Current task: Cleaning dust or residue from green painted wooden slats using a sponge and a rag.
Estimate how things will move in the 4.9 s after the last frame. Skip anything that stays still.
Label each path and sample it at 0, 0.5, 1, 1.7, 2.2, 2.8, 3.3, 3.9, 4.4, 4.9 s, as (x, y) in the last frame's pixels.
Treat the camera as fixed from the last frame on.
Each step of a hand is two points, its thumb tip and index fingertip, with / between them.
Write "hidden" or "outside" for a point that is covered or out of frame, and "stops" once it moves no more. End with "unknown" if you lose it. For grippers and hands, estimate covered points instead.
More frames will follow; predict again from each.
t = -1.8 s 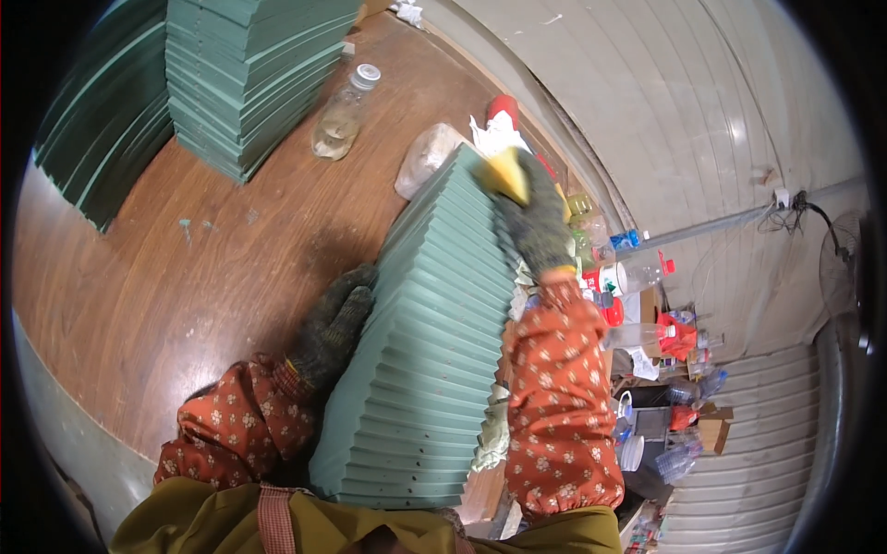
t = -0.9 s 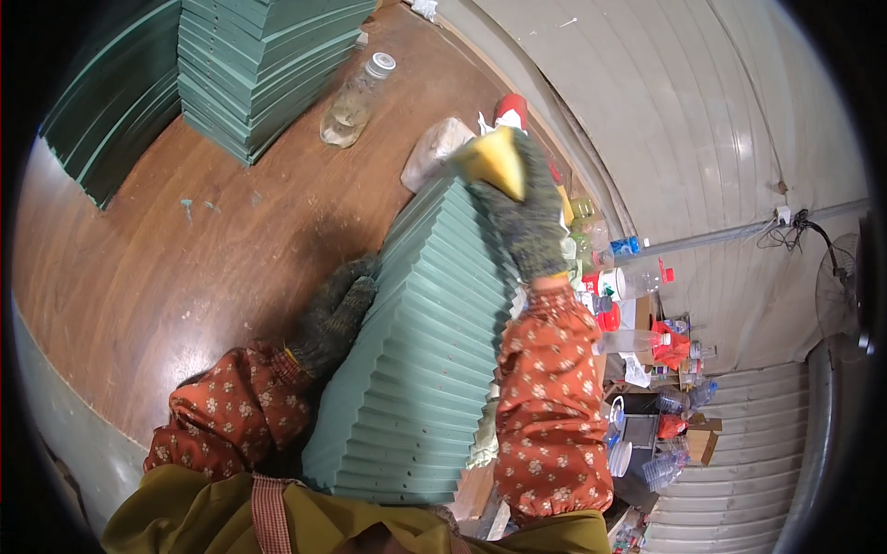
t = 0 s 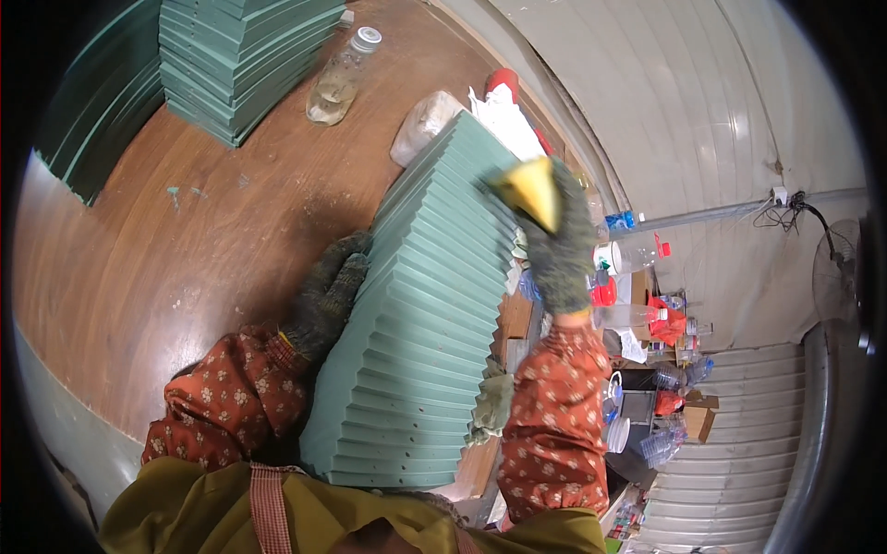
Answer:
yellow and green sponge: (529, 191) (530, 172) (494, 164) (456, 138) (494, 195) (485, 179) (482, 212) (460, 207) (456, 226) (493, 238)
right hand: (517, 214)/(553, 168) (517, 199)/(552, 149) (489, 196)/(519, 139) (457, 173)/(481, 118) (484, 220)/(514, 175) (472, 219)/(508, 148) (469, 246)/(509, 188) (457, 244)/(490, 181) (446, 255)/(481, 196) (470, 274)/(516, 210)

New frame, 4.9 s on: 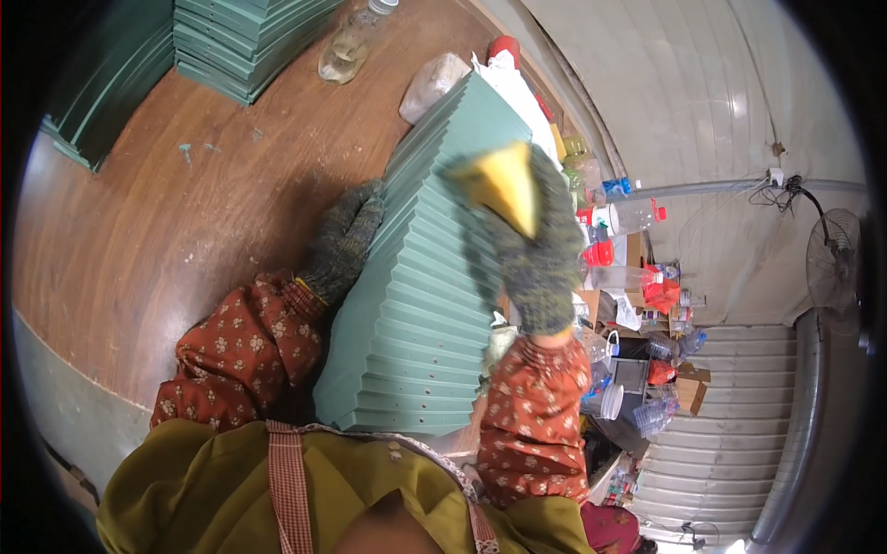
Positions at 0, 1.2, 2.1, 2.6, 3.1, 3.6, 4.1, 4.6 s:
yellow and green sponge: (502, 184) (427, 166) (550, 261) (553, 279) (494, 252) (457, 235) (509, 248) (418, 245)
left hand: (372, 205)/(379, 191) (387, 219)/(391, 197) (390, 207)/(395, 194) (396, 210)/(399, 192) (377, 205)/(384, 192) (394, 208)/(399, 192) (354, 287)/(362, 235) (384, 428)/(372, 316)
right hand: (481, 217)/(522, 159) (444, 188)/(444, 139) (544, 277)/(576, 242) (545, 299)/(574, 257) (495, 273)/(512, 229) (466, 264)/(480, 211) (498, 274)/(536, 221) (433, 269)/(426, 210)

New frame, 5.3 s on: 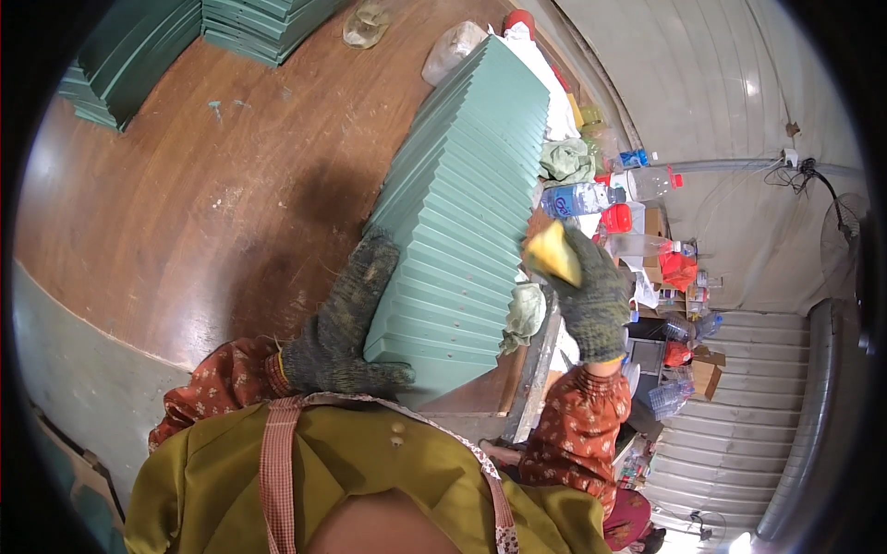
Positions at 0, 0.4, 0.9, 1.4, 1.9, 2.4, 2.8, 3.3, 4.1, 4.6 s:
yellow and green sponge: (553, 252) (451, 227) (536, 194) (582, 236) (563, 286) (515, 275) (448, 248) (367, 250) (555, 342) (557, 358)
right hand: (548, 275)/(569, 229) (453, 259)/(485, 196) (530, 215)/(558, 171) (570, 254)/(601, 215) (544, 301)/(572, 263) (505, 293)/(539, 255) (465, 277)/(473, 224) (391, 302)/(401, 220) (548, 348)/(579, 319) (544, 366)/(579, 335)

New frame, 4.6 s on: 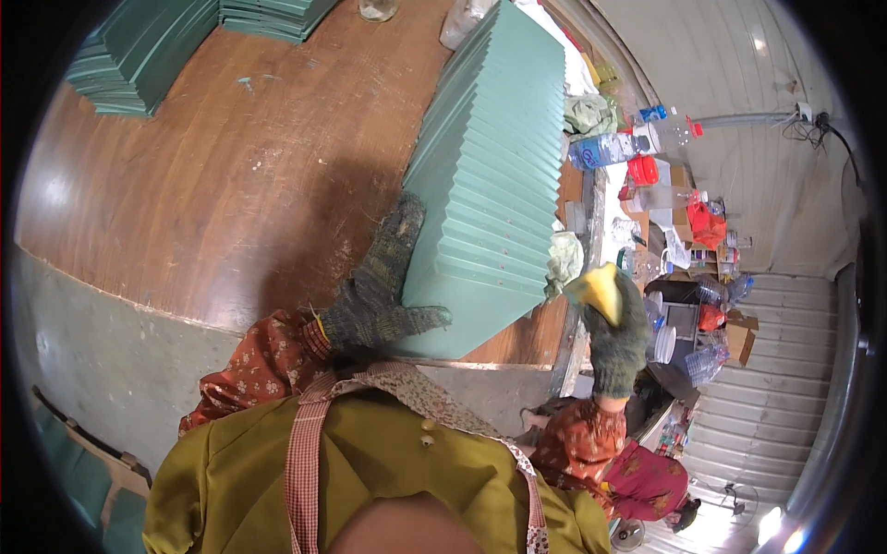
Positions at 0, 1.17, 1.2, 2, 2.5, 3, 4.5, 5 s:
yellow and green sponge: (597, 291) (474, 257) (466, 253) (568, 317) (498, 248) (424, 233) (529, 275) (525, 256)
left hand: (440, 319)/(418, 211) (447, 319)/(418, 211) (446, 319)/(417, 211) (421, 345)/(401, 288) (407, 336)/(397, 289) (409, 347)/(410, 306) (392, 318)/(362, 252) (309, 361)/(270, 308)
right hand: (586, 300)/(617, 266) (474, 290)/(514, 220) (463, 286)/(496, 214) (592, 337)/(577, 294) (475, 293)/(502, 204) (452, 263)/(408, 191) (532, 298)/(570, 249) (519, 269)/(544, 226)

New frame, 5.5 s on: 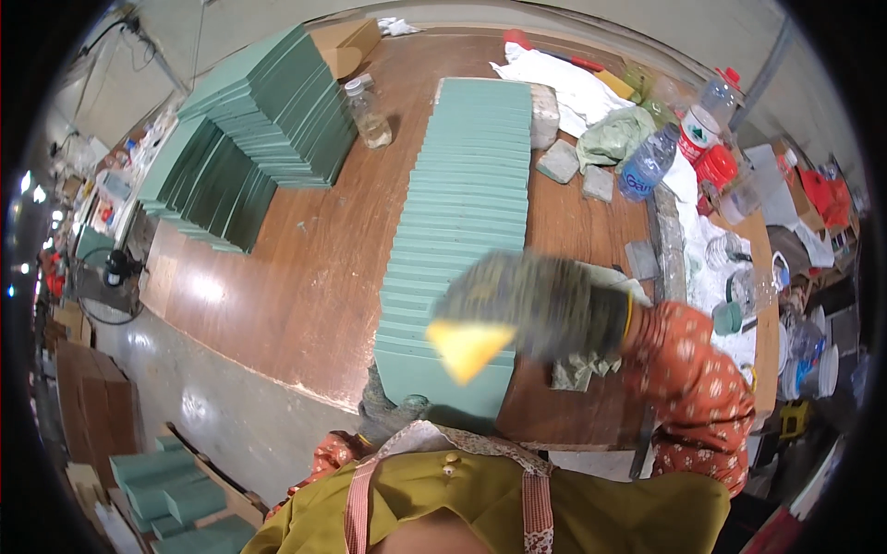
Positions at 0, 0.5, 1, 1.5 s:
yellow and green sponge: (467, 346) (445, 377) (477, 130) (491, 127)
left hand: (426, 390)/(404, 357) (408, 402)/(380, 369) (411, 414)/(376, 376) (407, 402)/(371, 365)
right hand: (480, 336)/(435, 317) (444, 342)/(414, 355) (489, 159)/(455, 106) (495, 146)/(482, 101)

